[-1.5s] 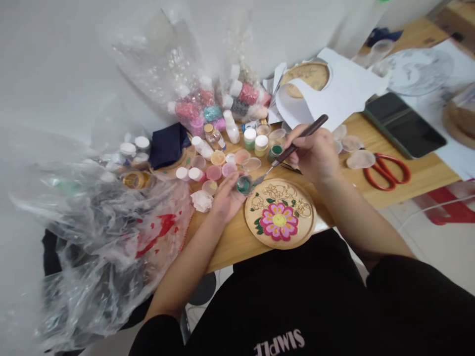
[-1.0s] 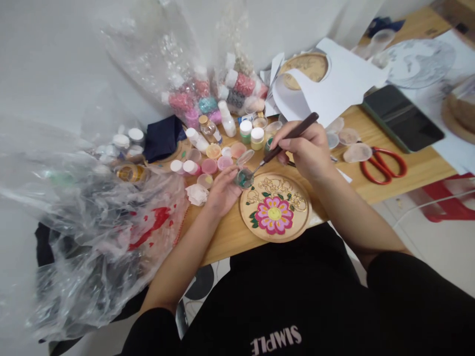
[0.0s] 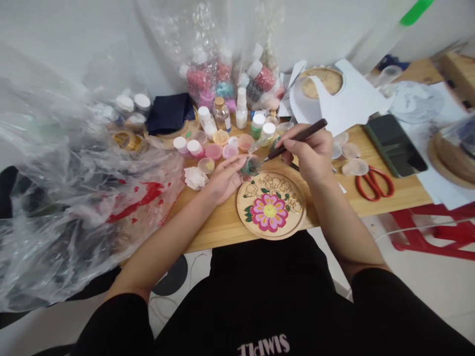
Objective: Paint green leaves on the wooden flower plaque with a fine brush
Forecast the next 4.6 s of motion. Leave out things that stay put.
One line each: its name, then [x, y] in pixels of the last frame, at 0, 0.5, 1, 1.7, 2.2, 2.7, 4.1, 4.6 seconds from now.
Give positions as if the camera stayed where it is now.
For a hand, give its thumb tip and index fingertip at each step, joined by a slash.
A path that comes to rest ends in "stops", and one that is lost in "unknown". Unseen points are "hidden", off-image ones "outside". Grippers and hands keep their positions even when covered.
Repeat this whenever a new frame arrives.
dark-handled palette knife: [289, 143] [294, 142] [296, 142] [299, 141] [296, 143] [293, 138] [292, 137] [308, 138]
left hand: [249, 157]/[251, 158] [250, 159]/[251, 157] [249, 160]/[250, 156] [254, 170]/[250, 157] [250, 167]/[245, 155] [248, 162]/[245, 156] [241, 159]/[245, 158] [237, 158]/[243, 157]
right hand: [279, 136]/[279, 147] [285, 136]/[284, 142] [287, 137]/[286, 146] [289, 132]/[288, 146] [284, 140]/[284, 152] [284, 132]/[282, 140] [298, 121]/[291, 133] [312, 108]/[310, 131]

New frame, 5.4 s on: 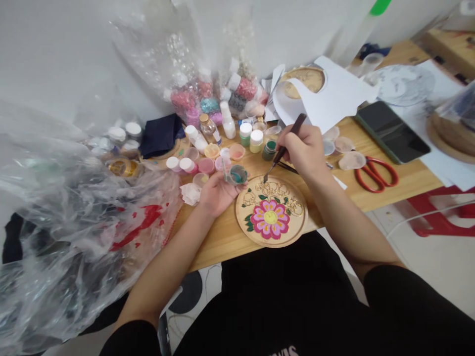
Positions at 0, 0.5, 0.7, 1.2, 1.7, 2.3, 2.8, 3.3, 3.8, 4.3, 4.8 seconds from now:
right hand: [275, 131]/[278, 149] [276, 139]/[276, 153] [277, 139]/[276, 153] [279, 142]/[276, 154] [279, 141]/[277, 153] [277, 137]/[277, 152] [276, 137]/[277, 152] [276, 150]/[276, 157] stops

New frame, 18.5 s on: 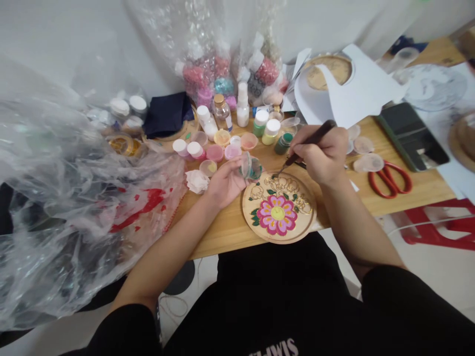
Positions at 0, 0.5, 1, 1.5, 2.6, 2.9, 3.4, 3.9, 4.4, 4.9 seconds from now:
dark-handled palette knife: [303, 148] [304, 149] [303, 150] [302, 149] [302, 150] [302, 150] [307, 147] [309, 146] [312, 140] [303, 147]
right hand: [296, 148]/[293, 157] [295, 150]/[291, 157] [295, 148]/[292, 156] [293, 147]/[292, 155] [293, 148]/[291, 157] [293, 148]/[292, 158] [298, 147]/[295, 156] [294, 141]/[296, 153] [313, 124]/[299, 139] [292, 144]/[282, 153]

